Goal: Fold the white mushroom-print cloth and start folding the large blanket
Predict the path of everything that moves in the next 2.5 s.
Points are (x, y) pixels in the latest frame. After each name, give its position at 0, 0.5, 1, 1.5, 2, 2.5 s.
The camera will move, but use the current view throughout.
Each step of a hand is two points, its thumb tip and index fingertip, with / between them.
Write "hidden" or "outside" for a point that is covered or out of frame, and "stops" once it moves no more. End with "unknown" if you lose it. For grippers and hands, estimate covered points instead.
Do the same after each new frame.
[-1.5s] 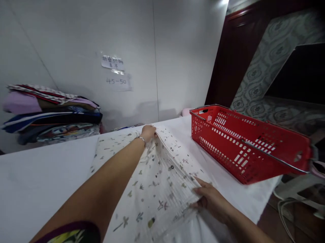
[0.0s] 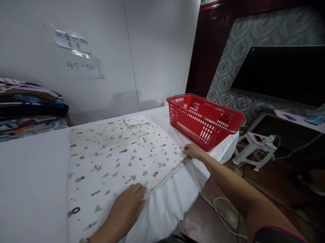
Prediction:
white mushroom-print cloth: (121, 165) (119, 163) (122, 165) (120, 163) (121, 158) (122, 158)
left hand: (140, 199)/(146, 192) (128, 208)/(138, 199) (110, 226)/(121, 211) (131, 201)/(141, 192) (140, 192)/(146, 185) (142, 184)/(145, 178)
right hand: (183, 152)/(184, 153) (185, 154)/(185, 154) (184, 156)/(187, 156) (183, 160)/(180, 161) (182, 165)/(177, 164) (180, 165)/(174, 163)

